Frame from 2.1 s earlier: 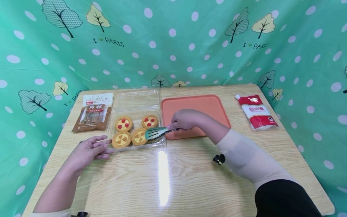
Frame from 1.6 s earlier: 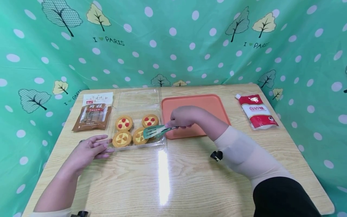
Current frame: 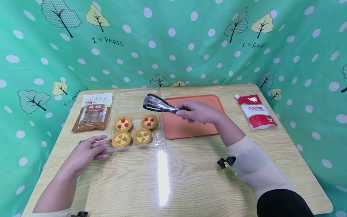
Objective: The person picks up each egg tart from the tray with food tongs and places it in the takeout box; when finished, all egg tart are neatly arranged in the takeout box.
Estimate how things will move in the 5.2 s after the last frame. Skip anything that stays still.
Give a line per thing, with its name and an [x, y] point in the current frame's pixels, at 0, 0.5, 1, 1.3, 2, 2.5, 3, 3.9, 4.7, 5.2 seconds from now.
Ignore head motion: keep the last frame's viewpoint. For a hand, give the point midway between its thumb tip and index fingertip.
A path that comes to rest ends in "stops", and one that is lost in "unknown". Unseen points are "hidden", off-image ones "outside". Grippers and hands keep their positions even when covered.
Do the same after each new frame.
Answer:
metal food tongs: [170, 108] [203, 105] [235, 103] [236, 109] [235, 119] stops
left hand: [103, 141] [103, 141] [103, 140] [103, 140] [103, 141] [103, 140] [94, 130] [107, 109] [108, 110] [108, 112]
right hand: [175, 115] [204, 109] [234, 108] [236, 114] [234, 121] [234, 111] [209, 105] [160, 105] [156, 107] [156, 106]

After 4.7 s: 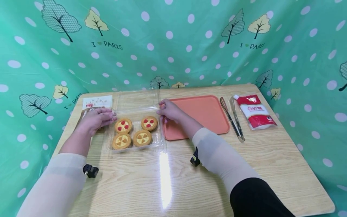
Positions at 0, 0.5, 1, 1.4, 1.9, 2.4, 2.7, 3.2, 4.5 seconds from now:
clear plastic hinged takeout box: [137, 125] [136, 121] [135, 127] [136, 130] stops
left hand: [108, 112] [108, 114] [107, 112] [106, 115] [103, 123] [102, 140] [103, 141] [103, 141] [104, 156]
right hand: [155, 108] [155, 108] [158, 108] [157, 111] [158, 114] [158, 114] [159, 117] [163, 137] [161, 147]

